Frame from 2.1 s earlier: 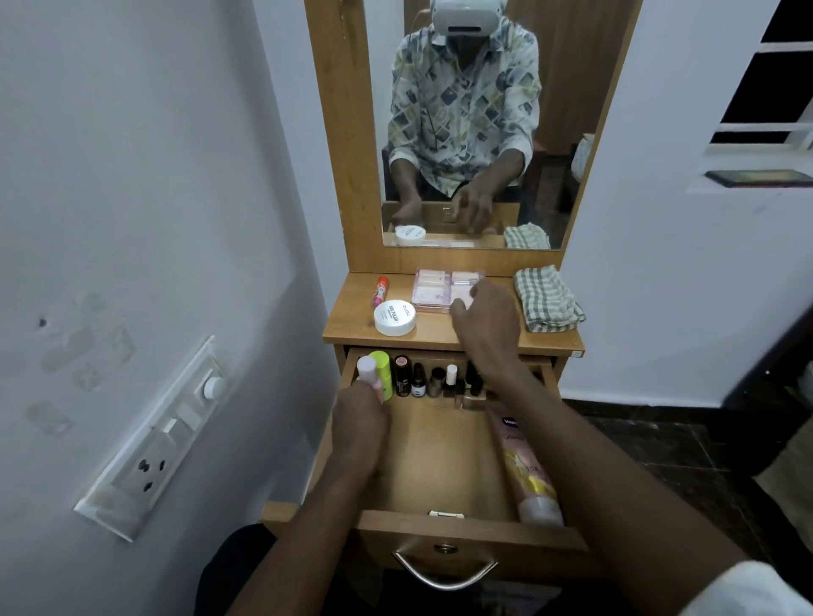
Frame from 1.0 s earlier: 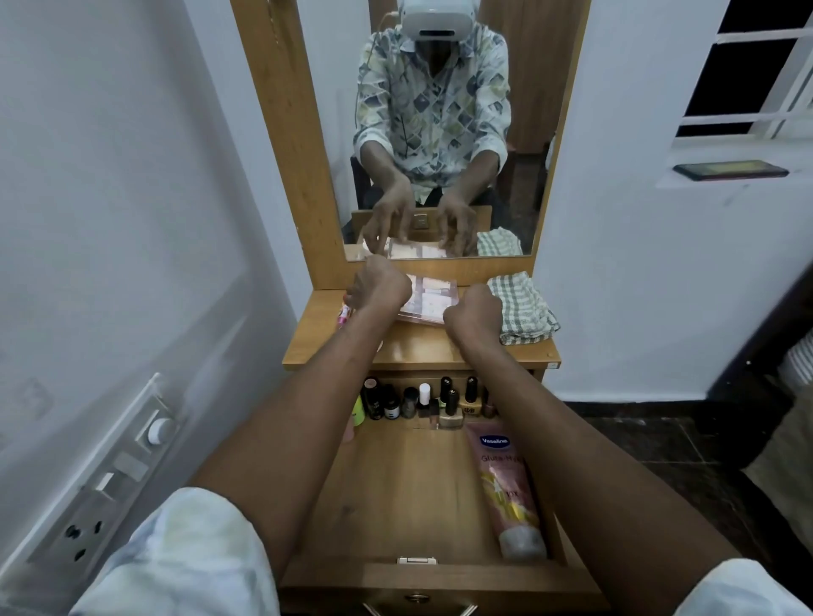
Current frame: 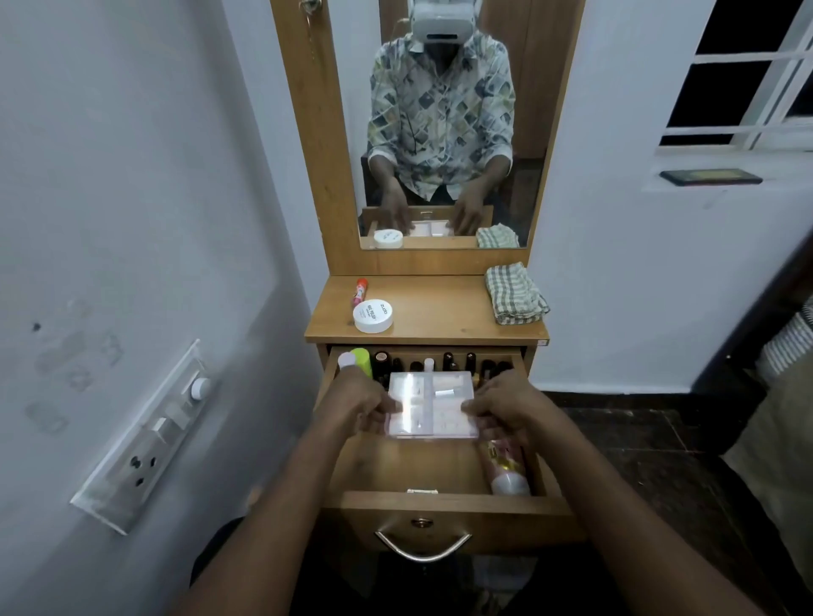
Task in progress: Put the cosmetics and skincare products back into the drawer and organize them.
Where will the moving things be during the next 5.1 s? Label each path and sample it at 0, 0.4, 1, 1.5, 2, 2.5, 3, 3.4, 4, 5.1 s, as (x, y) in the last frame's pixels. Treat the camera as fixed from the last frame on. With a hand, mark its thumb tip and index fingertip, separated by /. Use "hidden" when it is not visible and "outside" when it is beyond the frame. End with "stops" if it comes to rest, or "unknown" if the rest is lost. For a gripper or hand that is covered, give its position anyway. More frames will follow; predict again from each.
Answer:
clear plastic box of pink cosmetics: (431, 405) (416, 431) (400, 429) (395, 436) (379, 437) (378, 437) (370, 440) stops
round white nail polish remover tub: (372, 315) (372, 315) (372, 315) (372, 315) (372, 315) (372, 315) (370, 314) (378, 314) (437, 406) (429, 467)
lip balm with orange-red cap: (360, 292) (360, 292) (360, 292) (360, 292) (360, 292) (360, 292) (360, 292) (365, 285) (405, 345) (405, 392)
left hand: (398, 416)/(387, 408) (379, 424)/(375, 415) (378, 432)/(365, 415) (359, 423)/(354, 411) (361, 395)/(360, 402) (366, 397)/(367, 405) (338, 284)/(339, 284) (374, 291)/(355, 292) (406, 360)/(400, 346) (408, 408)/(404, 389)
right hand: (465, 414)/(470, 412) (446, 431)/(453, 425) (438, 436)/(436, 432) (440, 436)/(435, 437) (419, 447)/(416, 431) (401, 361)/(404, 345) (356, 331)/(390, 302) (368, 330)/(394, 307) (429, 424)/(444, 394) (438, 485)/(418, 438)

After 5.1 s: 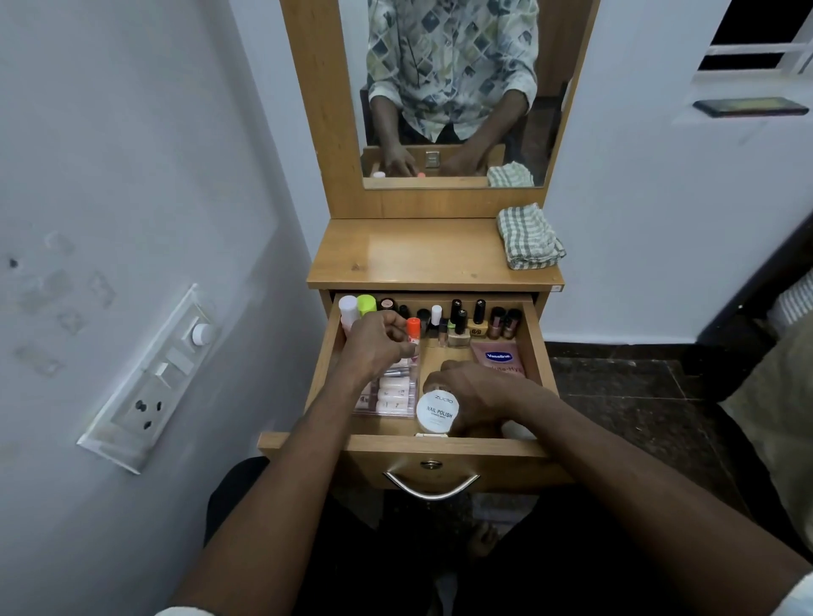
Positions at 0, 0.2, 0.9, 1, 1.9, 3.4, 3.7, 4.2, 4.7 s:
round white nail polish remover tub: (437, 410) (433, 418) (392, 418) (382, 415) (431, 360) hidden (429, 351) stops
lip balm with orange-red cap: (413, 337) (413, 335) (406, 337) (405, 336) (413, 340) (392, 332) (391, 331) (394, 328) (385, 327)
left hand: (415, 353)/(411, 335) (415, 352)/(411, 334) (409, 353)/(404, 337) (410, 353)/(405, 336) (417, 360)/(410, 345) (384, 337)/(385, 338) (387, 336)/(382, 340) (395, 328)/(387, 334) (386, 330)/(383, 332)
right hand: (446, 427)/(425, 383) (443, 430)/(416, 396) (404, 425)/(371, 393) (398, 425)/(366, 392) (447, 377)/(443, 351) (407, 346)/(398, 337) (464, 324)/(452, 326) (443, 323)/(451, 332) (427, 332)/(427, 338)

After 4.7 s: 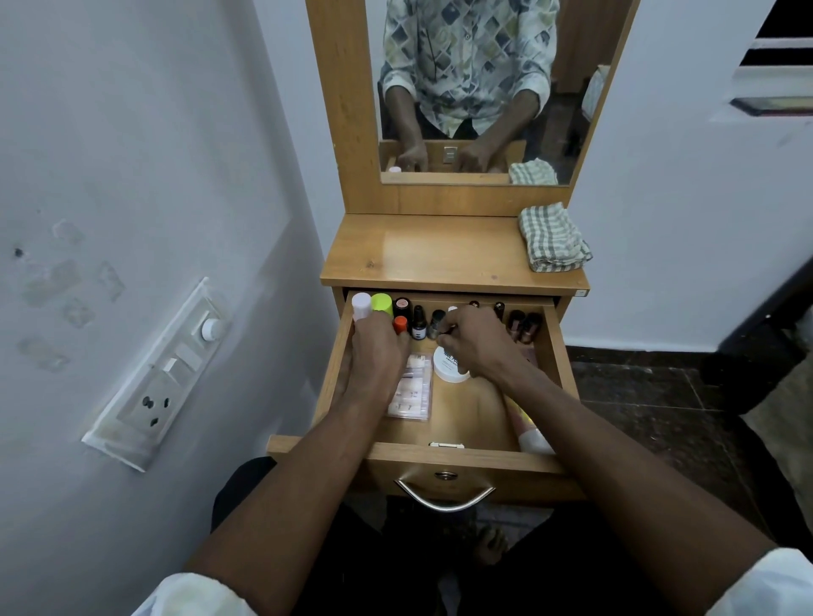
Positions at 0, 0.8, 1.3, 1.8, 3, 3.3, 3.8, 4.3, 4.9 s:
lip balm with orange-red cap: (400, 328) (412, 332) (394, 332) (391, 330) (384, 335) stops
left hand: (401, 331)/(397, 332) (375, 301)/(384, 308) (350, 292)/(364, 297) (361, 294)/(375, 297) (348, 296)/(361, 306) (347, 292)/(361, 306) (400, 361)/(406, 357) (395, 404)/(407, 364) (400, 377)/(403, 355)
right hand: (443, 334)/(443, 341) (418, 328)/(410, 335) (399, 326)/(393, 324) (402, 344)/(403, 346) (389, 346)/(400, 350) (396, 346)/(405, 347) (531, 348)/(516, 339) (527, 437)/(501, 401) (496, 394)/(490, 359)

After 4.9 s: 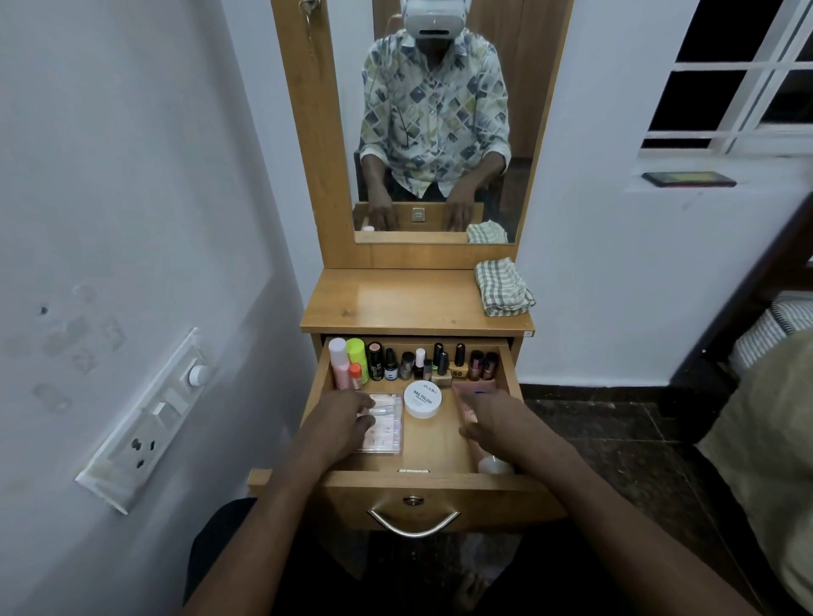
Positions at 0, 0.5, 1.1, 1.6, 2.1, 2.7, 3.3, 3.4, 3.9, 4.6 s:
clear plastic box of pink cosmetics: (377, 424) (366, 421) (366, 421) (366, 421) (366, 421) (366, 421) (375, 438) (376, 445) (360, 450) (376, 447)
pink bottle with pale cap: (340, 363) (340, 363) (340, 363) (340, 363) (340, 360) (397, 381) (431, 390) (420, 388) (335, 401) (393, 403)
left hand: (373, 414)/(375, 394) (401, 489)/(395, 471) (392, 476)/(393, 464) (358, 400)/(351, 386) (348, 357)/(343, 351) (409, 369)/(385, 363) (383, 444)/(367, 410) (380, 455)/(367, 420) (308, 367)/(319, 364) (373, 464)/(364, 421)
right hand: (458, 425)/(453, 395) (440, 492)/(440, 473) (449, 485)/(442, 467) (446, 479)/(441, 463) (449, 496)/(442, 477) (394, 402)/(407, 371) (418, 387)/(429, 377) (409, 386)/(420, 374) (328, 391)/(350, 389) (392, 405)/(389, 393)

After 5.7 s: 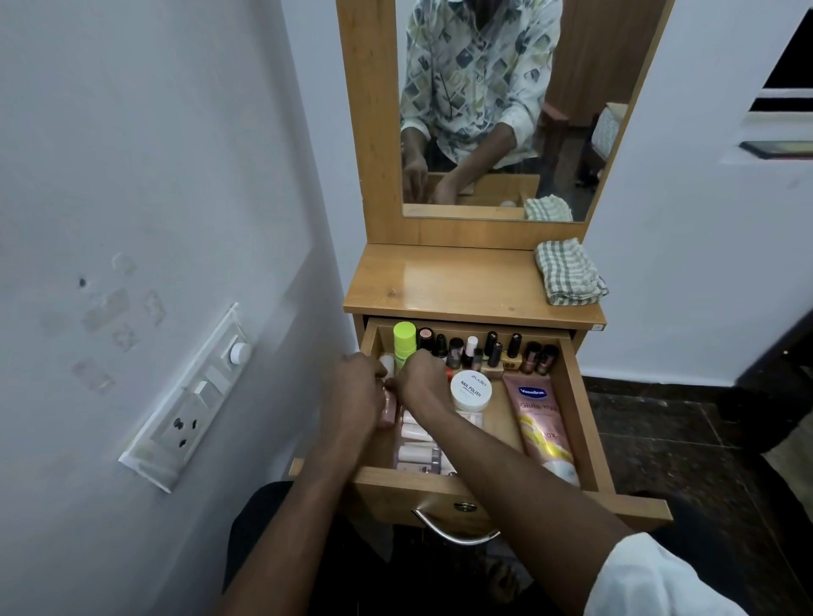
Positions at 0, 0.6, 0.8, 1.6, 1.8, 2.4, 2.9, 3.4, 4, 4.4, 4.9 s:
clear plastic box of pink cosmetics: (428, 446) (428, 446) (439, 444) (436, 439) (436, 439) (436, 439) (436, 439) (431, 437) (433, 416) stops
round white nail polish remover tub: (470, 390) (470, 390) (471, 390) (474, 391) (475, 392) (481, 405) (487, 428) (495, 442) (508, 462) stops
pink bottle with pale cap: (386, 392) (389, 361) stops
left hand: (378, 380)/(386, 372) (401, 403)/(395, 371) (396, 384)/(402, 376) (407, 390)/(402, 372) (417, 409)/(401, 373) (413, 407)/(402, 370) (411, 402)/(402, 381) (406, 394)/(402, 373) (399, 374)/(396, 360) (408, 404)/(408, 378) (408, 405)/(410, 379)
right hand: (395, 377)/(405, 377) (443, 397)/(436, 384) (440, 434)/(434, 401) (457, 398)/(439, 380) (481, 408)/(468, 394) (489, 407)/(457, 375) (491, 427)/(466, 390) (435, 463)/(442, 412) (445, 403)/(442, 395) (447, 381)/(445, 387) (467, 383)/(460, 382)

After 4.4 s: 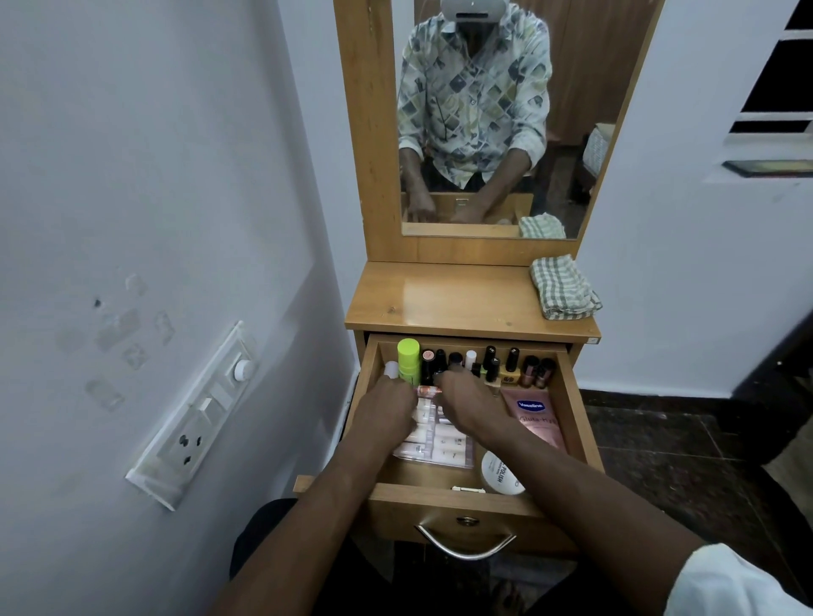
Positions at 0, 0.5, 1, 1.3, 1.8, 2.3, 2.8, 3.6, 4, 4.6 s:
clear plastic box of pink cosmetics: (433, 432) (433, 432) (433, 432) (433, 432) (442, 430) (460, 419) (443, 423) stops
lip balm with orange-red cap: (429, 391) (446, 395) (460, 399) (468, 400) (480, 397) (400, 438) (402, 441) (415, 439) stops
pink bottle with pale cap: (391, 372) (391, 372) (391, 372) (391, 372) (391, 372) (391, 394) (392, 374) stops
left hand: (409, 418)/(409, 393) (410, 420)/(411, 393) (410, 416)/(412, 397) (411, 414)/(413, 400) (435, 436)/(418, 409) (379, 364)/(388, 355) (407, 407)/(408, 400) (404, 414)/(407, 381) (404, 413)/(402, 401) (413, 392)/(399, 397)
right hand: (447, 396)/(446, 402) (467, 397)/(460, 396) (481, 401)/(475, 394) (474, 400)/(476, 390) (481, 406)/(490, 402) (392, 424)/(406, 418) (455, 458)/(441, 408) (473, 453)/(442, 401) (472, 452)/(441, 401) (466, 445)/(443, 394)

